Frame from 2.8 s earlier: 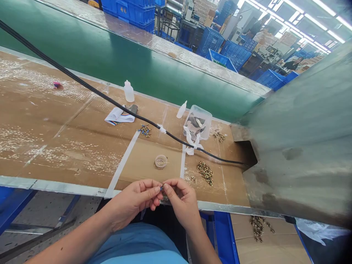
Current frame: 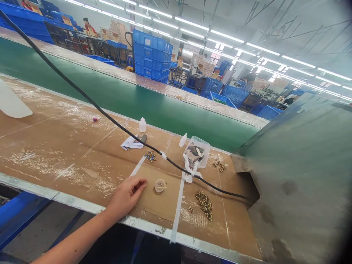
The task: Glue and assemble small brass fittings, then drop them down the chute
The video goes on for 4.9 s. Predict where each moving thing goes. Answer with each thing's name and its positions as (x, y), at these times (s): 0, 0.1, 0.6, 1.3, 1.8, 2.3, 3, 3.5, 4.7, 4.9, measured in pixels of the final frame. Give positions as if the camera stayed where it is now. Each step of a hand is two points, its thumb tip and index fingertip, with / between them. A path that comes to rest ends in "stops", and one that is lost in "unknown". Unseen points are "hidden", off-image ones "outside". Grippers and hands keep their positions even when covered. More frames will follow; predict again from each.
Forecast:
thin wooden glue stick: (161, 187) (161, 187) (161, 187) (161, 187) (161, 187) (161, 187) (163, 186) (163, 187) (153, 198) (157, 196)
small blue-tipped fitting: hidden hidden hidden (175, 213) (164, 209) (155, 205) (151, 193) (152, 193) (151, 195) (152, 196)
left hand: (145, 185)/(147, 184) (145, 185)/(147, 183) (146, 185)/(147, 184) (154, 210)/(156, 202) (156, 211)/(160, 205) (153, 208)/(156, 205) (149, 194)/(151, 193) (149, 195)/(151, 194) (149, 198)/(152, 196) (149, 199)/(152, 196)

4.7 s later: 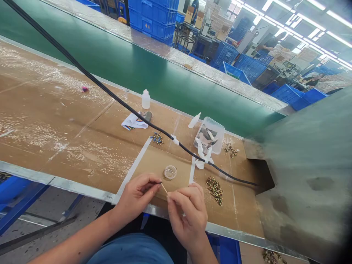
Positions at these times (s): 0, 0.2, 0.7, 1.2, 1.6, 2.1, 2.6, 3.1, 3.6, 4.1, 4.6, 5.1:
thin wooden glue stick: (164, 189) (169, 186) (178, 177) (173, 174) stops
small blue-tipped fitting: (161, 183) (161, 184) (161, 183) (161, 183) (163, 183) (163, 184) (167, 193) (168, 194) (168, 195) (167, 197) (167, 199) (167, 200)
small brass cap: hidden hidden hidden hidden hidden (201, 192) (174, 194) (171, 195) (170, 196) (170, 196) (169, 199) (169, 200)
left hand: (158, 186)/(161, 183) (158, 186)/(161, 184) (159, 186)/(162, 185) (160, 187)/(162, 183) (162, 188)/(162, 183) (162, 189)/(162, 185) (164, 195)/(167, 193) (164, 196)/(169, 195) (164, 195)/(168, 196) (163, 195)/(168, 197) (163, 196)/(167, 201) (162, 197)/(165, 202)
right hand: (174, 199)/(169, 199) (180, 192)/(176, 192) (187, 181)/(184, 183) (182, 181)/(178, 177) (211, 196)/(208, 195) (204, 196)/(201, 195) (177, 195)/(175, 196) (174, 196)/(171, 198) (174, 198)/(171, 199) (174, 199)/(171, 201) (172, 201)/(170, 204) (172, 201)/(170, 205)

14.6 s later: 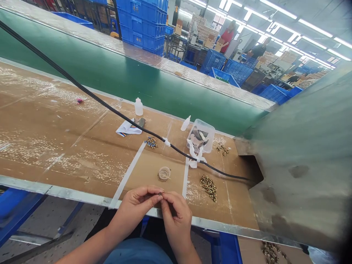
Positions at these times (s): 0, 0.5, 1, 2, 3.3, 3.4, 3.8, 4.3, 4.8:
thin wooden glue stick: (166, 176) (166, 176) (166, 176) (163, 182) (168, 176) (171, 177) (164, 183) (163, 183) (169, 175)
small blue-tipped fitting: (161, 194) (156, 186) (155, 181) (155, 183) stops
left hand: (161, 197)/(161, 194) (154, 188)/(158, 184) (154, 184)/(156, 180) (154, 186)/(157, 183) stops
right hand: (164, 201)/(161, 197) (172, 192)/(170, 189) (170, 182)/(166, 179) (173, 181)/(171, 186) (177, 179)/(174, 178) (180, 179)/(178, 180) (174, 183)/(172, 186) (174, 184)/(171, 186) (177, 177)/(174, 176)

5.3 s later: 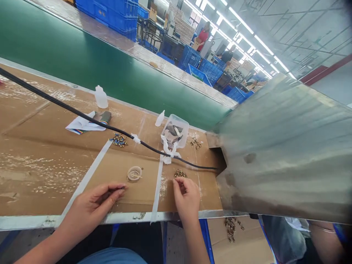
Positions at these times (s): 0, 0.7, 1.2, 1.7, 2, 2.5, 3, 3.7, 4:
small blue-tipped fitting: (124, 188) (125, 188) (131, 195) (131, 196) (132, 197) stops
small brass cap: hidden hidden (173, 181) (164, 187) (150, 191) (139, 198) stops
left hand: (122, 196)/(123, 188) (123, 196)/(125, 188) (128, 202)/(130, 195) (128, 200)/(131, 196) (127, 200)/(133, 198) stops
right hand: (176, 181)/(174, 183) (182, 184)/(181, 185) (176, 183)/(174, 182) (168, 185)/(164, 184) (151, 192)/(151, 190) (140, 199)/(141, 199) (141, 197)/(143, 195) (143, 197)/(139, 196) (140, 198)/(139, 195)

